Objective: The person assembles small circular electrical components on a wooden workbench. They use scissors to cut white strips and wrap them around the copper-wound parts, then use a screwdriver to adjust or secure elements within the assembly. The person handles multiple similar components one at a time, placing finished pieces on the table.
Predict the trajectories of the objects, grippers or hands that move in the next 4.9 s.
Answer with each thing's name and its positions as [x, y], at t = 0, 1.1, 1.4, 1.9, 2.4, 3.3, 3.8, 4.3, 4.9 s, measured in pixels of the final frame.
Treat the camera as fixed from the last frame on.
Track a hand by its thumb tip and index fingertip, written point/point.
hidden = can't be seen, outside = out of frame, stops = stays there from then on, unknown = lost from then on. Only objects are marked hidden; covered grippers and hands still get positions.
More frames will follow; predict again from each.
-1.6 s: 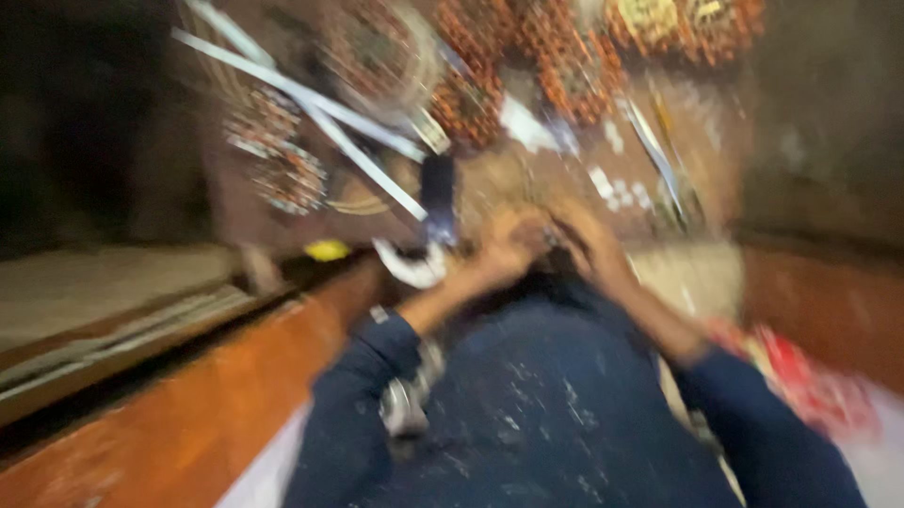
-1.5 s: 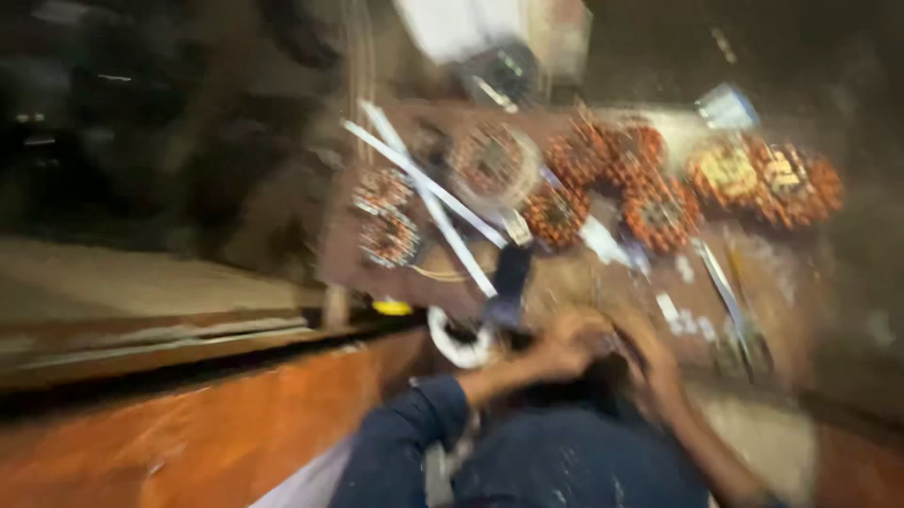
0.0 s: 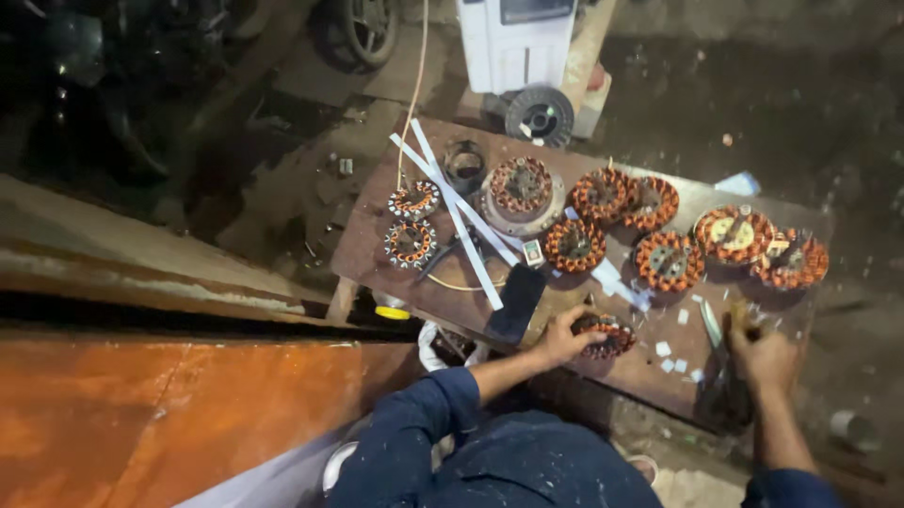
copper-wound stator with shaft: [603, 334] [601, 319] [607, 328] [608, 331] [611, 332] [622, 334] stops
yellow-handled screwdriver: [740, 316] [640, 330] [665, 321] [720, 309] [733, 327] stops
green-handled scissors: [718, 350] [718, 350] [718, 350] [718, 350] [718, 350] [732, 349] [714, 365] [653, 347] [653, 354]
small white insulation paper piece: hidden hidden hidden [664, 346] [671, 348] [635, 317] [641, 307] [645, 316] [640, 316]
left hand: [604, 340]/[599, 319] [608, 329]/[613, 315] [608, 338]/[616, 319] [609, 341]/[615, 319] [598, 337]/[604, 319] [636, 314]/[639, 308] [633, 310]/[639, 297] [636, 318]/[640, 310] [632, 317]/[640, 307]
right hand: [731, 325]/[750, 336] [619, 321]/[638, 316] [648, 324]/[673, 316] [699, 323]/[714, 318] [682, 369]/[683, 348] [704, 375]/[733, 351] [707, 409]/[723, 370] [604, 385]/[648, 336] [606, 393]/[653, 342]

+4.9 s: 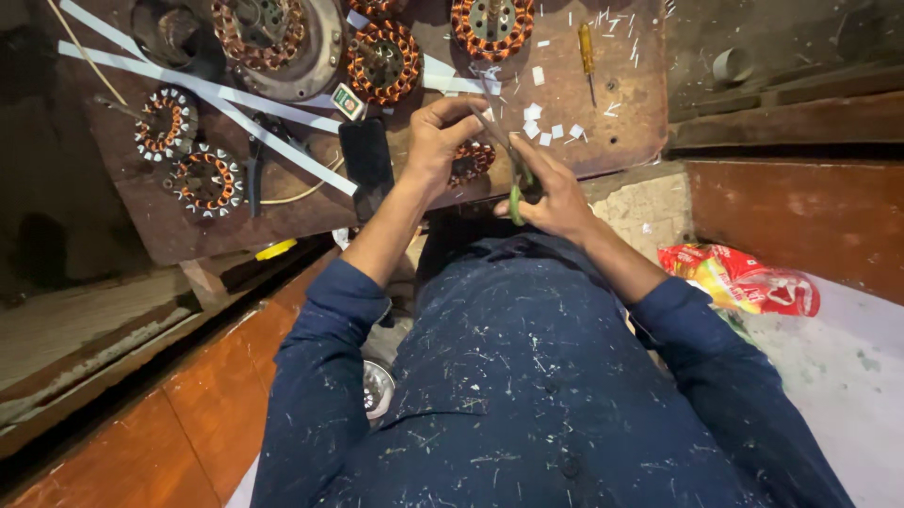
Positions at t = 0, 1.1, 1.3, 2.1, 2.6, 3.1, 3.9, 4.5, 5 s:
copper-wound stator with shaft: [469, 161] [469, 161] [469, 161] [469, 161] [469, 161] [469, 161] [447, 155] stops
green-handled scissors: [513, 155] [574, 121] stops
small white insulation paper piece: [486, 114] [499, 132] [498, 129] [498, 125] [502, 127] [485, 134] [457, 145] [455, 142] hidden
left hand: [482, 118]/[484, 101] [496, 136]/[493, 105] [494, 129]/[488, 104] [494, 127]/[481, 96] [497, 130]/[483, 88] [489, 131]/[454, 82] [458, 155]/[457, 131] [465, 149]/[460, 135] [468, 150]/[465, 133]
right hand: [497, 215]/[513, 134] [513, 131]/[514, 119] [509, 124]/[505, 114] [509, 124]/[505, 119] [508, 122]/[504, 118] [505, 138]/[495, 121] [484, 147]/[471, 142] stops

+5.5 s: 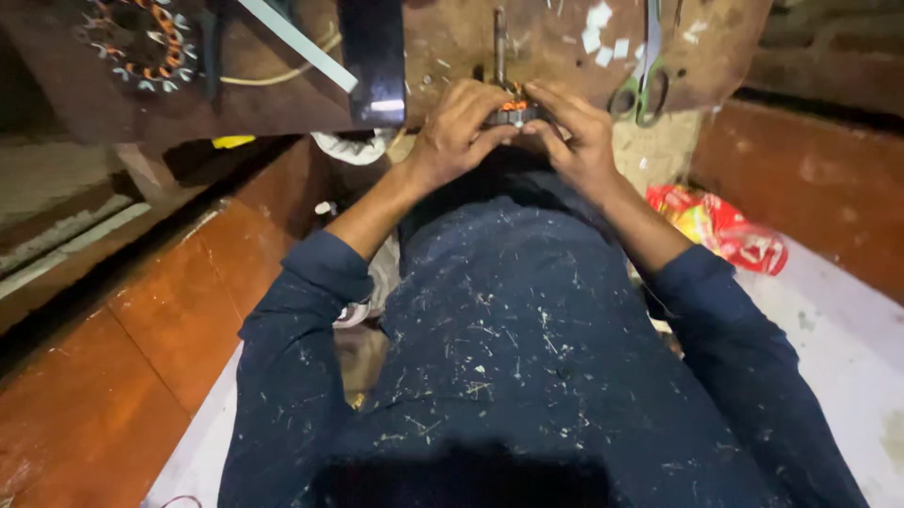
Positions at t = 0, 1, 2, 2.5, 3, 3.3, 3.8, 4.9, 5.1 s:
copper-wound stator with shaft: [513, 113] [519, 99] [508, 73] [501, 68] [502, 67] [502, 70] [501, 67] [495, 68] [492, 65]
yellow-handled screwdriver: [678, 11] hidden [561, 14] [588, 32] [565, 61] outside outside stops
small white insulation paper piece: hidden hidden hidden hidden hidden [577, 43] [579, 32] [528, 52] [516, 57]
left hand: [512, 134]/[507, 98] [517, 110]/[524, 80] [507, 73]/[510, 38] [507, 68]/[504, 37] [505, 70]/[514, 32] [501, 74]/[499, 36] [499, 68]/[491, 43] stops
right hand: [528, 124]/[532, 87] [531, 102]/[532, 78] [536, 34]/[565, 1] [555, 48]/[590, 22] [550, 45]/[556, 44] [640, 9]/outside [588, 54]/[589, 26] [547, 61]/[547, 47] [529, 66]/[526, 59]

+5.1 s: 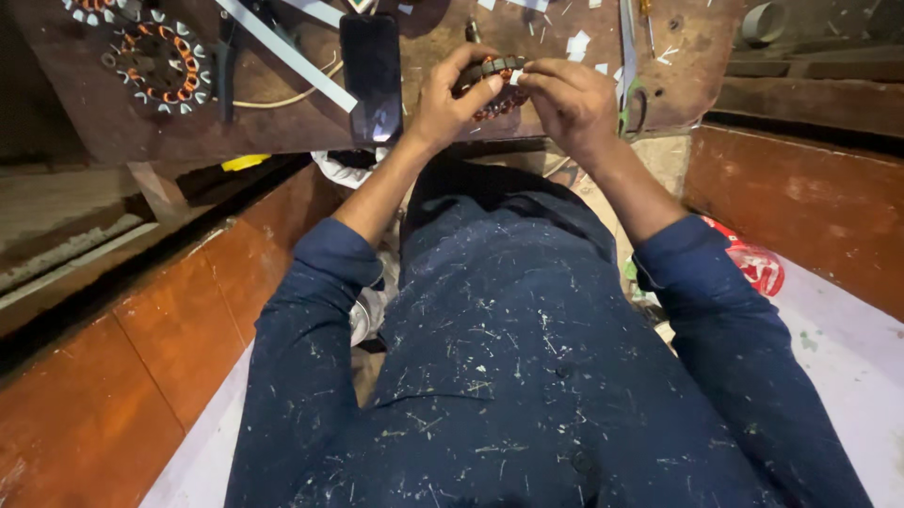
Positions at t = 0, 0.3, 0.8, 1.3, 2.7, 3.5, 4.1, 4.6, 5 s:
copper-wound stator with shaft: [493, 85] [494, 91] [496, 85] [494, 85] [498, 86] [501, 91] [515, 125] [516, 114] [508, 106]
left hand: [498, 84]/[496, 61] [498, 87]/[497, 65] [503, 83]/[496, 67] [501, 82]/[496, 62] [506, 89]/[509, 54] [505, 93]/[509, 61] [511, 145]/[508, 111] [512, 132]/[506, 98] [510, 113]/[507, 82]
right hand: [527, 84]/[524, 76] [532, 85]/[523, 80] [526, 89]/[516, 80] [523, 88]/[513, 64] [530, 92]/[507, 71] [527, 92]/[517, 74] [530, 138]/[534, 105] [523, 131]/[534, 97] unknown

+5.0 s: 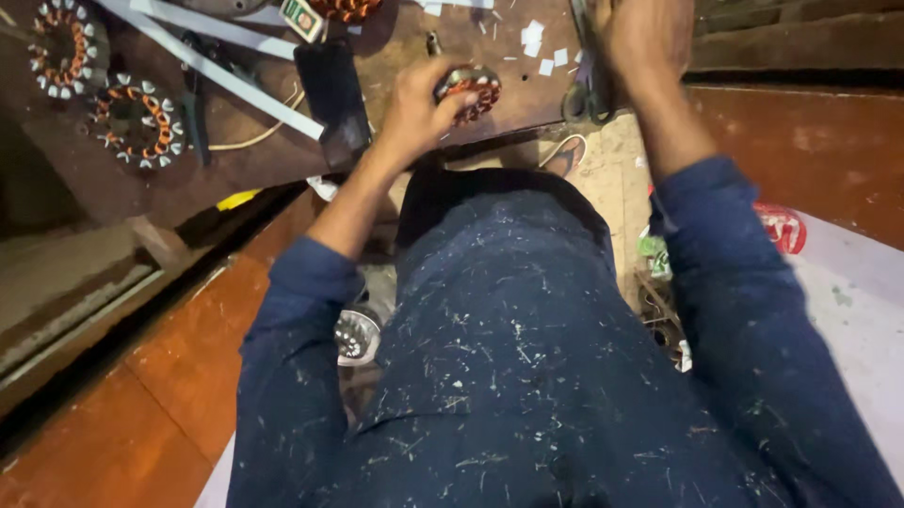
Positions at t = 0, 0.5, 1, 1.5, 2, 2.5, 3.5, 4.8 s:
copper-wound stator with shaft: [468, 93] [455, 83] [446, 77] [457, 81] [458, 82] [458, 87] [474, 94] [474, 94]
yellow-handled screwdriver: hidden [510, 39] [509, 71] [517, 43] [494, 42] [525, 29] outside outside
green-handled scissors: [586, 59] [586, 59] [586, 59] [586, 59] [586, 59] [586, 59] [586, 59] [500, 76]
small white insulation paper piece: hidden hidden hidden hidden hidden hidden [530, 37] [485, 22]
left hand: [471, 100]/[463, 69] [466, 88]/[458, 58] [469, 82]/[462, 50] [469, 91]/[472, 52] [470, 88]/[470, 57] [458, 96]/[453, 63] [491, 48]/[489, 9] [478, 25]/[478, 7]

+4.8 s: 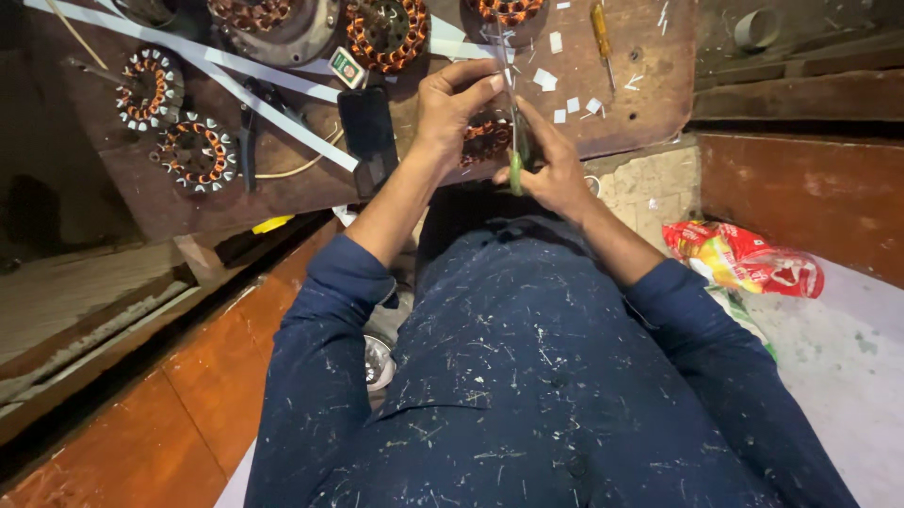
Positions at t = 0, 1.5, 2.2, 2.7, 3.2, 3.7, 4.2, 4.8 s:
copper-wound stator with shaft: [484, 141] [484, 141] [468, 127] [462, 128] [456, 131] [452, 133] [462, 128] [470, 125]
green-handled scissors: [514, 124] [568, 90] stops
small white insulation paper piece: [501, 80] [515, 97] [487, 126] [480, 123] [481, 125] hidden hidden hidden
left hand: [495, 83]/[496, 68] [510, 103]/[496, 57] [475, 138]/[474, 111] [477, 131]/[473, 113] [481, 132]/[473, 112] stops
right hand: [494, 180]/[517, 99] [526, 106]/[522, 85] [498, 137]/[495, 127] [491, 132]/[486, 125] [500, 130]/[491, 128] [499, 133]/[485, 122] [501, 130]/[486, 119] [507, 139]/[491, 127]

